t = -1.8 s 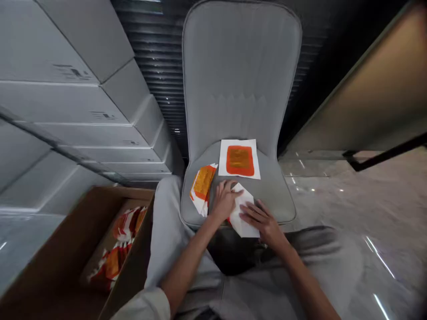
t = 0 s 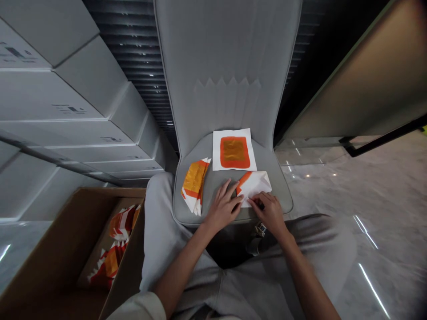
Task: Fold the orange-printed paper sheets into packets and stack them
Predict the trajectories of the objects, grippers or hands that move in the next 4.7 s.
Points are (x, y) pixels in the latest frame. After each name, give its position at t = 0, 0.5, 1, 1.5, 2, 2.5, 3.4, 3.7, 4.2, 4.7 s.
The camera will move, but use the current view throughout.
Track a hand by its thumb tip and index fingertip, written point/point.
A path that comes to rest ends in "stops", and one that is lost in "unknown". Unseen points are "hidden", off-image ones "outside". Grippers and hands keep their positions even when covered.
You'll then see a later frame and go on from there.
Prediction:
folded orange and white paper packet: (253, 187) (252, 186) (253, 186) (252, 187) (254, 196) (253, 196) (253, 197) (252, 197) (251, 193) (250, 192)
left hand: (239, 203)/(244, 198) (240, 203)/(246, 198) (240, 204)/(246, 197) (240, 205)/(248, 196) (230, 205)/(244, 201) (245, 216)/(245, 205) (239, 204)/(244, 203) (236, 197)/(236, 199) (235, 190)/(233, 191) (235, 185)/(225, 185)
right hand: (250, 200)/(253, 203) (249, 199)/(253, 203) (249, 199)/(253, 200) (247, 203)/(260, 196) (266, 207)/(278, 183) (265, 207)/(265, 185) (273, 205)/(266, 200) (270, 201)/(268, 201) (268, 197)/(271, 202) (267, 196)/(272, 202)

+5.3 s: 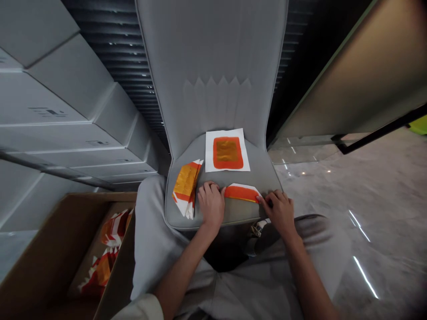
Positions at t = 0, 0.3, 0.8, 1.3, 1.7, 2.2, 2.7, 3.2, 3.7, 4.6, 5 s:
folded orange and white paper packet: (241, 193) (240, 193) (244, 193) (240, 192) (242, 193) (239, 194) (244, 195) (242, 193) (240, 195) (236, 197) (190, 184)
left hand: (224, 188)/(219, 186) (257, 214)/(253, 191) (251, 219)/(237, 185) (249, 220)/(232, 183) (235, 205)/(217, 184) (229, 202)/(227, 185) (230, 187)/(230, 176) (234, 203)/(234, 183) (236, 201)/(224, 181) (179, 179)/(181, 168) (180, 182)/(182, 171)
right hand: (262, 197)/(267, 203) (260, 197)/(270, 193) (253, 197)/(249, 181) (245, 206)/(250, 187) (253, 209)/(268, 190) (248, 204)/(247, 189) (259, 192)/(261, 190) (233, 201)/(232, 184) (259, 205)/(263, 189) (236, 193)/(240, 196) (190, 178)/(199, 187)

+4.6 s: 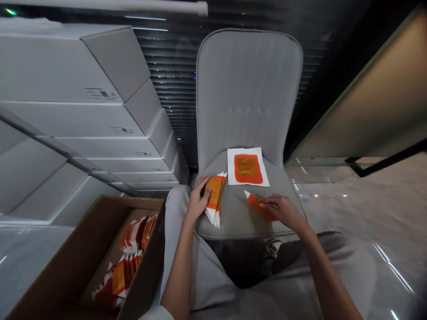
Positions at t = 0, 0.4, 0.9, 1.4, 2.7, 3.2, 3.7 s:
folded orange and white paper packet: (261, 207) (218, 192) (215, 196) stops
left hand: (210, 187)/(210, 178) (210, 189)/(211, 180) (209, 192)/(208, 179) (208, 182)/(212, 178) (199, 181)/(215, 179) stops
right hand: (261, 203)/(264, 208) (220, 186)/(226, 196) (217, 189)/(224, 175) (215, 185)/(221, 175) (219, 183)/(220, 175) (220, 183)/(220, 175) unknown

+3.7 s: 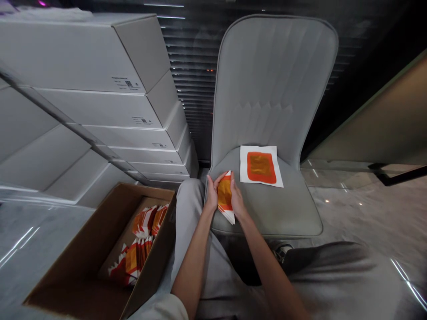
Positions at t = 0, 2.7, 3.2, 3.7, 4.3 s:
folded orange and white paper packet: (225, 194) hidden (224, 203) (226, 200) (228, 193)
left hand: (209, 175)/(228, 174) (226, 196)/(228, 185) (225, 196)/(228, 186) unknown

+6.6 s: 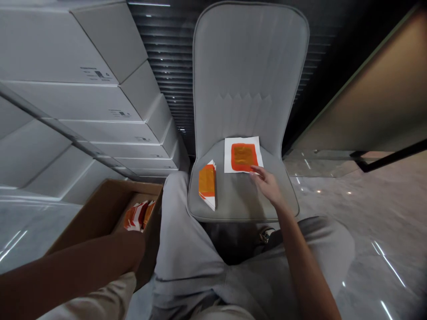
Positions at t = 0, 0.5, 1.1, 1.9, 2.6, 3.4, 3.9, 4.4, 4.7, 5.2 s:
white paper sheet with orange square: (243, 156) (243, 156) (239, 146) (242, 154) (244, 152) (244, 154) (274, 147) (288, 166) (298, 172) (297, 178)
pile of orange-printed paper sheets: (243, 157) (243, 157) (243, 157) (243, 157) (243, 157) (243, 157) (243, 157) (252, 159) (250, 155) (251, 162)
right hand: (251, 172)/(249, 166) (241, 170)/(242, 163) (248, 155)/(250, 156) (244, 165)/(243, 164) (244, 169)/(243, 167) (252, 166)/(250, 166) (300, 159)/(306, 159) (308, 185)/(312, 179) (324, 188)/(324, 187) (313, 198)/(315, 196)

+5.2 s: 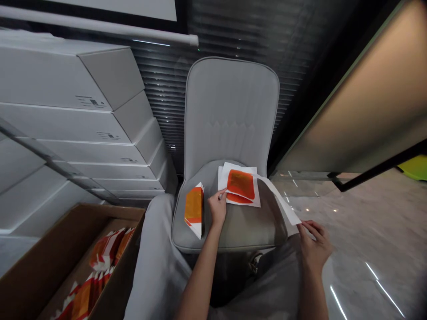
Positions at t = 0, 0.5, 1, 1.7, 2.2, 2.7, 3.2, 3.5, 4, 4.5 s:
white paper sheet with orange square: (282, 204) (265, 207) (251, 224) (247, 224) (244, 220) stops
pile of orange-printed paper sheets: (240, 185) (228, 177) (230, 180) stops
left hand: (226, 193)/(227, 189) (222, 195)/(217, 180) (234, 240)/(252, 231) (230, 227)/(230, 208) (252, 226)/(252, 212) (253, 225)/(252, 209) (252, 225)/(252, 208) (252, 225)/(251, 208) (251, 225)/(249, 207) (250, 226)/(247, 209)
right hand: (300, 223)/(301, 220) (296, 228)/(296, 222) (280, 249)/(274, 237) (267, 220)/(265, 223) (263, 210)/(264, 214) stops

